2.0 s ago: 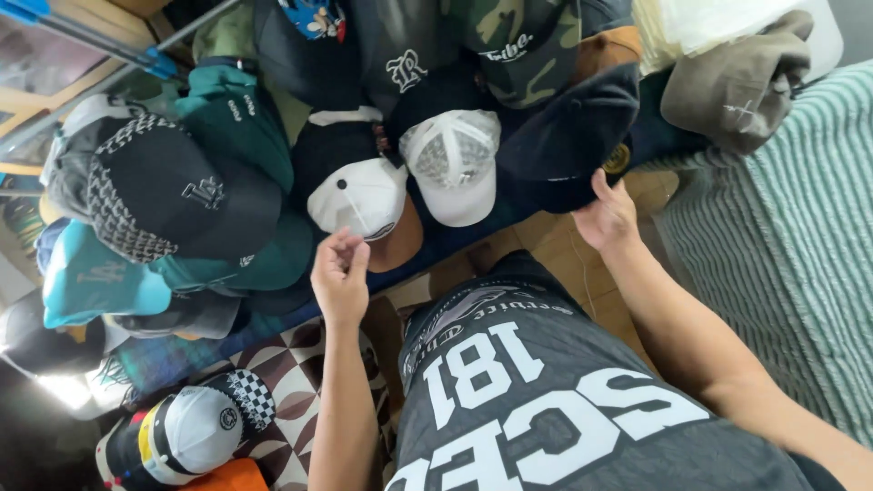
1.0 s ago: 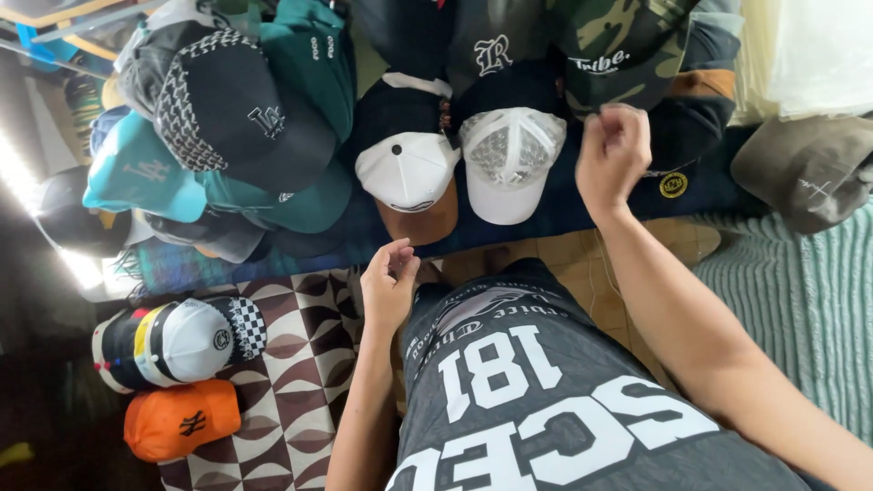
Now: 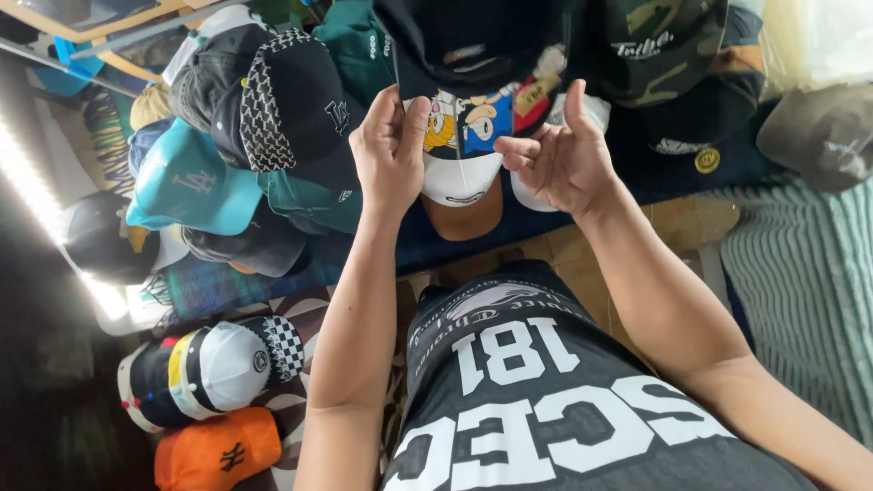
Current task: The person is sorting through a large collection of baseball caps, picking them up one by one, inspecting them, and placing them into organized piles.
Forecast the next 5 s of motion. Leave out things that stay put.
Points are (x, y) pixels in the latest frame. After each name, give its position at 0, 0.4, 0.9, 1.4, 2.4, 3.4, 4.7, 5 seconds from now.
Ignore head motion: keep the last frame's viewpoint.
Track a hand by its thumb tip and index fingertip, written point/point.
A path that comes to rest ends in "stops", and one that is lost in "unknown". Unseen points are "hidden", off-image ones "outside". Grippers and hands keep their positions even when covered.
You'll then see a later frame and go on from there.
black Sonic cap: (475, 65) (481, 78) (464, 136) (427, 168) (342, 351) (261, 347) (269, 349) (269, 349)
black LA cap with patterned back: (297, 109) (297, 109) (297, 109) (297, 109) (297, 109) (297, 109) (516, 151) (702, 170)
left hand: (422, 103)/(407, 134) (430, 153)/(371, 90) (373, 138)/(438, 126) (318, 175)/(378, 176) (378, 374)/(359, 376) (306, 342)/(295, 343) (501, 215)/(483, 229) (667, 214)/(648, 226)
right hand: (578, 89)/(497, 121) (552, 135)/(516, 135) (530, 187)/(521, 185) (514, 170)/(484, 158) (368, 264)/(357, 245) (405, 129)/(416, 131) (591, 219)/(590, 185) (747, 253)/(745, 231)

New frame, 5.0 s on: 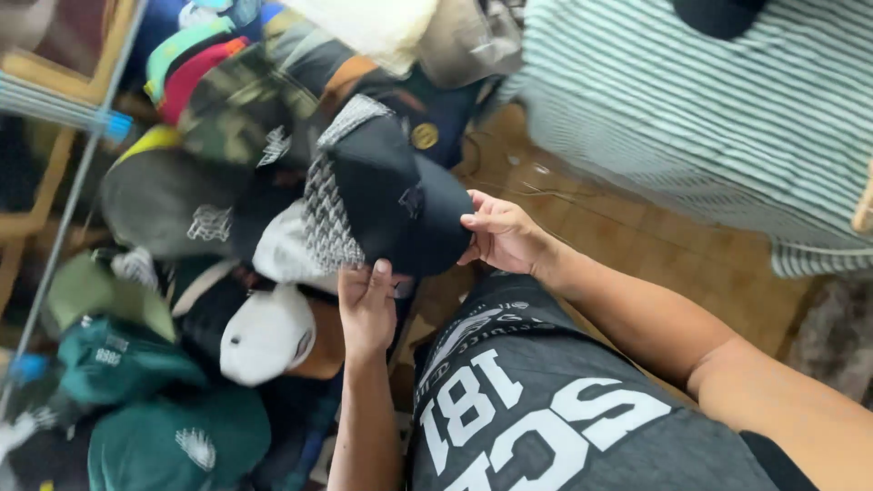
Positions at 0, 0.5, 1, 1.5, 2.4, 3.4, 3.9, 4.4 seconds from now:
black LA cap with patterned back: (385, 191) outside outside hidden hidden hidden hidden hidden
grey cap with gothic R: (177, 205) (177, 205) (177, 205) (177, 205) (177, 205) hidden hidden (157, 371)
left hand: (379, 264)/(383, 278) (487, 201)/(474, 172) (453, 226)/(437, 214) (428, 245)/(412, 235) (323, 419)/(314, 412) (291, 442)/(284, 429) (210, 444)/(145, 443) (137, 450)/(143, 430)
right hand: (466, 219)/(452, 202) (651, 53)/(654, 58) outside outside unknown

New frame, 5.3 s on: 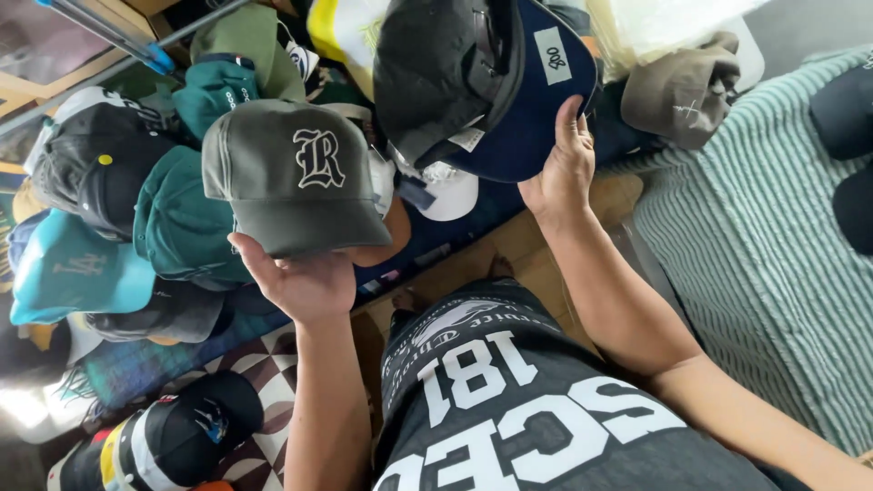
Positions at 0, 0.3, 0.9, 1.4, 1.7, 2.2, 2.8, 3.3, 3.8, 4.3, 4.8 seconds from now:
grey cap with gothic R: (484, 89) (460, 105) (526, 122) (458, 113) (506, 125) (606, 171) (825, 161) (821, 134) (833, 124) hidden hidden
grey cap with gothic R: (293, 175) (357, 153) (471, 135) hidden hidden hidden hidden hidden hidden hidden hidden
white mesh NY cap: (443, 194) (443, 194) (443, 194) (443, 194) (443, 194) (443, 194) (443, 194) (443, 194) (443, 194) (443, 194) (429, 158)
left hand: (228, 235)/(271, 187) (409, 193)/(356, 153) (483, 194)/(456, 109) (385, 141)/(432, 121) (439, 124)/(463, 130) (553, 143)/(572, 156) (614, 228)/(603, 216) (603, 212)/(586, 203) (565, 211)/(549, 202) (447, 244)/(436, 234) (374, 249)/(370, 235)
right hand: (576, 96)/(552, 91) (538, 131)/(520, 132) (592, 125)/(566, 124) (532, 160)/(565, 110) (567, 141)/(589, 107) (605, 245)/(639, 228) (813, 198)/(831, 207) (826, 148)/(815, 171) (823, 157)/(817, 175) (503, 142)/(508, 134) (432, 162)/(426, 98)

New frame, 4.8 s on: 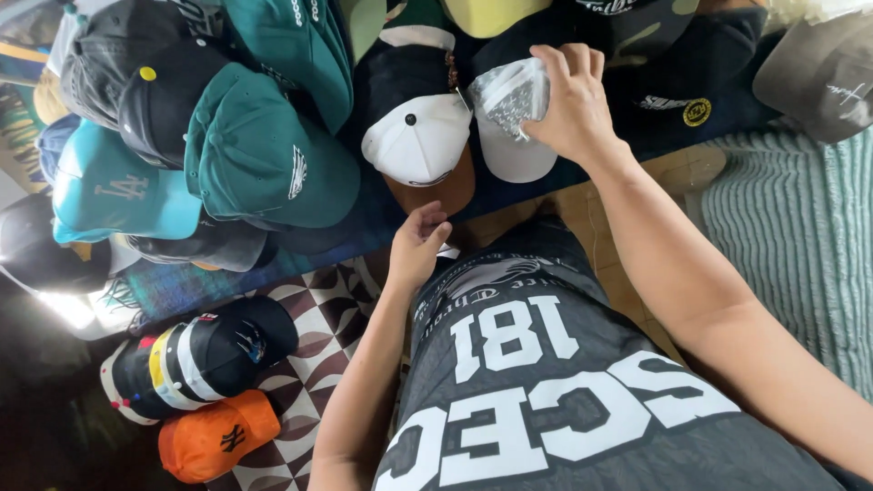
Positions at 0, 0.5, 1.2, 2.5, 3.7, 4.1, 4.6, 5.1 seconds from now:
white mesh NY cap: (514, 116) (574, 137) (691, 73) (621, 22) (615, 69) (553, 63) (506, 109) (417, 122)
left hand: (448, 225)/(440, 204) (527, 180)/(505, 114) (659, 150)/(689, 107) (508, 120)/(524, 92) (571, 157)/(551, 114) (517, 146)/(506, 109) (417, 113)/(444, 117) (359, 177)/(368, 182)
right hand: (526, 130)/(539, 50) (613, 153)/(650, 120) (860, 2)/(675, 12) outside outside (634, 118)/(602, 87) (578, 186)/(569, 132) (525, 157)/(494, 133)

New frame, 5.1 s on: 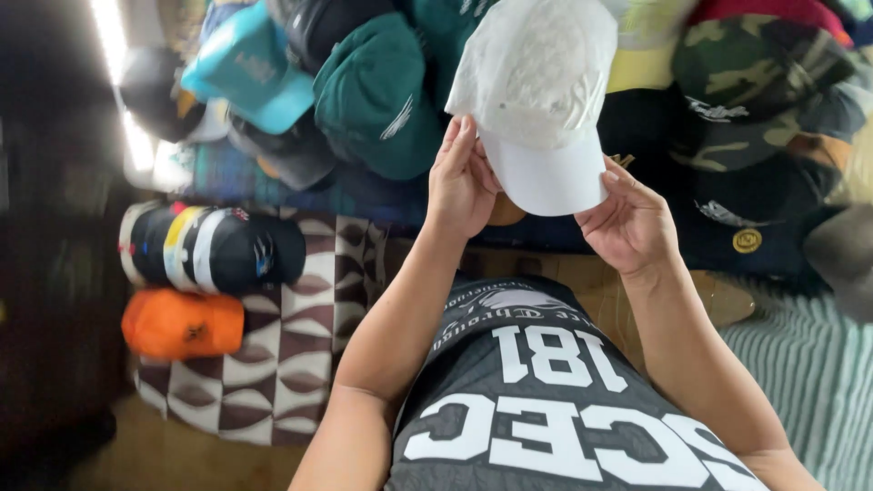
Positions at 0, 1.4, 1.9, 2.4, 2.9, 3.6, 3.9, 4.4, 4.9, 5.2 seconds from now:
white mesh NY cap: (536, 102) (206, 323) (200, 324) (208, 329) (196, 333) stops
white cap with brown brim: (491, 149) (491, 149) (491, 149) (491, 149) (491, 149) (491, 149) (487, 164) (484, 172) (512, 151) (506, 171)
left hand: (462, 129)/(467, 137) (241, 346)/(237, 363) (241, 317)/(239, 339) (245, 346)/(247, 352) (248, 325)/(231, 332) (333, 285)/(328, 270) (349, 256)/(352, 242) (426, 247)/(424, 229) (476, 207)/(470, 197) (475, 226)/(461, 216)
right hand: (606, 174)/(587, 147) (328, 258)/(328, 245) (312, 251)/(318, 239) (312, 249)/(318, 236) (310, 253)/(316, 239) (369, 207)/(375, 189) (462, 171)/(475, 135) (489, 181)/(513, 140) (537, 118)/(555, 115) (529, 136)/(540, 122)

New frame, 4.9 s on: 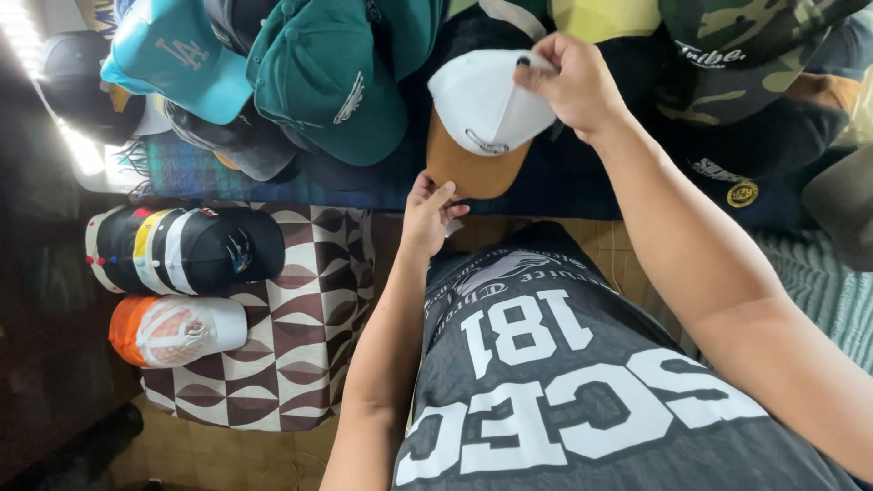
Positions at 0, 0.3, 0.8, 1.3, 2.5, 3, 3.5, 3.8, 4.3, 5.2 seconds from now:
white cap with brown brim: (486, 116) (481, 140) (473, 148) (459, 134) stops
yellow and white trucker cap: (604, 16) (604, 16) outside outside (507, 83) (327, 273) (201, 364) (151, 349) (132, 355) (149, 328)
left hand: (451, 183)/(445, 171) (452, 204)/(437, 193) (462, 216)/(451, 192) (422, 210)/(418, 189) (486, 157)/(474, 131) (323, 296)/(267, 269) (219, 352)/(202, 333) (162, 351)/(166, 345) (191, 341)/(146, 337) (344, 231)/(342, 217)
right hand: (508, 79)/(529, 73) (500, 102)/(512, 82) outside/(624, 4) outside (595, 135)/(590, 100) (417, 218)/(405, 186) (338, 258)/(326, 234) (330, 255)/(325, 229) (292, 265)/(289, 243) (444, 42)/(453, 30)

